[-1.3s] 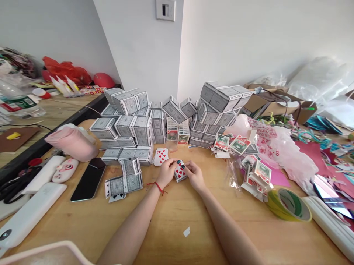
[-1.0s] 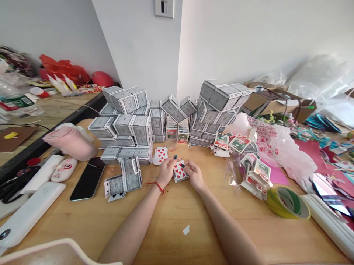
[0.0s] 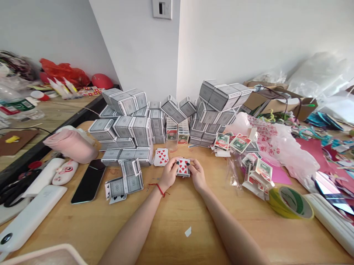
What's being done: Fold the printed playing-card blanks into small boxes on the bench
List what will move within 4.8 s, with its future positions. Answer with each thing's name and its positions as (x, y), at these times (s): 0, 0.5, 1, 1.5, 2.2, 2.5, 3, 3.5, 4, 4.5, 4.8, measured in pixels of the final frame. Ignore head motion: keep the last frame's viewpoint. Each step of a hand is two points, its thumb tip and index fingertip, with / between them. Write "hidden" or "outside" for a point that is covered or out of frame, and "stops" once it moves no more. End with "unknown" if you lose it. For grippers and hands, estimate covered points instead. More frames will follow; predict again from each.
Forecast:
pair of red-heart playing cards with grey backs: (183, 167) (182, 171) (182, 176) (182, 169) (178, 172) (178, 170) (181, 167) (182, 169) (182, 164) stops
left hand: (179, 164)/(183, 160) (177, 166)/(182, 166) (178, 169)/(184, 170) (178, 163)/(182, 162) (181, 164)/(181, 166) (177, 160)/(180, 164) (178, 162)/(177, 170) (179, 162)/(178, 174) (181, 164)/(181, 159) (178, 163)/(179, 159) (176, 161)/(178, 158)
right hand: (188, 165)/(187, 162) (188, 167)/(187, 166) (185, 168)/(180, 175) (185, 166)/(180, 168) (180, 170)/(174, 169) (182, 168)/(178, 166) (184, 165)/(180, 169) (185, 165)/(184, 174) (186, 164)/(185, 159) (183, 168)/(182, 168) (187, 165)/(185, 160)

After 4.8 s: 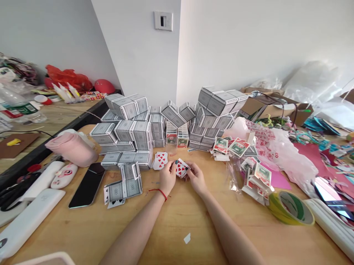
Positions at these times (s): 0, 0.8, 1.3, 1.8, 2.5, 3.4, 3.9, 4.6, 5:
pair of red-heart playing cards with grey backs: (181, 169) (186, 170) (189, 165) (186, 169) (184, 169) (184, 173) (185, 169) (182, 167) (187, 168)
left hand: (176, 164)/(177, 162) (182, 170)/(185, 169) (181, 170)/(180, 169) (186, 178)/(185, 175) (183, 178)/(182, 178) (183, 181)/(181, 183) (184, 180)/(182, 181) (182, 172)/(180, 171) (186, 178)/(182, 173)
right hand: (186, 169)/(184, 164) (193, 165)/(192, 164) (198, 165)/(201, 165) (190, 167)/(191, 169) (186, 168)/(183, 161) (186, 169)/(181, 166) (187, 168)/(187, 159) (184, 173)/(191, 156) (191, 169)/(195, 154)

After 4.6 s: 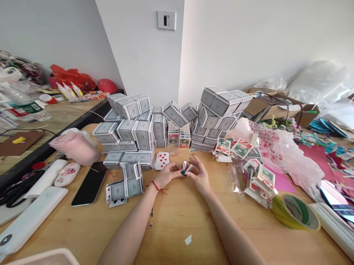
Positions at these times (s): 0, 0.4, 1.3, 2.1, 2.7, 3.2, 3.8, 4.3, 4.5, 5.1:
pair of red-heart playing cards with grey backs: (184, 168) (189, 168) (187, 169) (186, 168) (187, 169) (187, 170) (185, 167) (186, 168) (187, 167) (187, 175)
left hand: (184, 173)/(182, 171) (188, 179)/(184, 174) (187, 178)/(187, 176) (183, 175)/(186, 175) (183, 176)/(188, 162) (183, 175)/(187, 163) (181, 172)/(184, 160) (182, 173)/(187, 161) (185, 173)/(187, 160) (186, 171)/(184, 177)
right hand: (186, 174)/(193, 157) (193, 170)/(197, 155) (192, 173)/(189, 158) (189, 168)/(184, 165) (190, 169)/(186, 166) (189, 169)/(186, 168) (187, 174)/(184, 163) (187, 173)/(185, 167) (190, 168)/(190, 168) (191, 168)/(191, 179)

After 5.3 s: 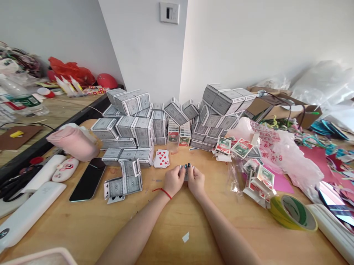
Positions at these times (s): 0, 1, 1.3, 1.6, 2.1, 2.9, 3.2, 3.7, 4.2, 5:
pair of red-heart playing cards with grey backs: (186, 173) (193, 156) stops
pair of red-heart playing cards: (162, 158) (163, 156) (163, 156) (166, 157) (188, 164) (186, 161) (185, 166) stops
left hand: (184, 168)/(182, 175) (168, 163)/(168, 152) (168, 164)/(169, 152) (171, 164)/(171, 154) (186, 174)/(186, 163) (181, 166)/(181, 166) (182, 168)/(184, 170) (180, 166)/(178, 168) (178, 163)/(173, 171) (178, 163)/(173, 171)
right hand: (189, 166)/(189, 177) (192, 164)/(194, 159) (190, 164)/(191, 161) (190, 164)/(189, 162) (189, 166)/(187, 163) (192, 163)/(190, 166) stops

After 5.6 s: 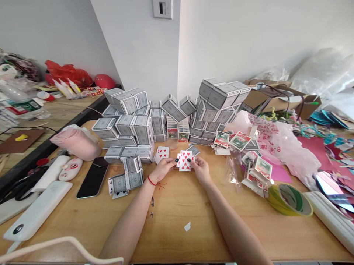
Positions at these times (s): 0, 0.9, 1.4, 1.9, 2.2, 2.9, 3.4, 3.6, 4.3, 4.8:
left hand: (179, 162)/(181, 163) (183, 163)/(182, 162) (182, 162)/(180, 164) (178, 161)/(176, 168) (178, 160)/(175, 171) (177, 162)/(179, 166) (178, 163)/(181, 167) (176, 159)/(177, 168) (178, 162)/(180, 167) (179, 163)/(181, 171)
right hand: (190, 160)/(190, 160) (189, 162)/(190, 162) (187, 163)/(190, 165) (184, 166)/(187, 166) (184, 166)/(187, 167) (186, 164)/(185, 169) (186, 164)/(185, 169) (189, 161)/(186, 165) (187, 161)/(183, 166) (187, 162)/(185, 171)

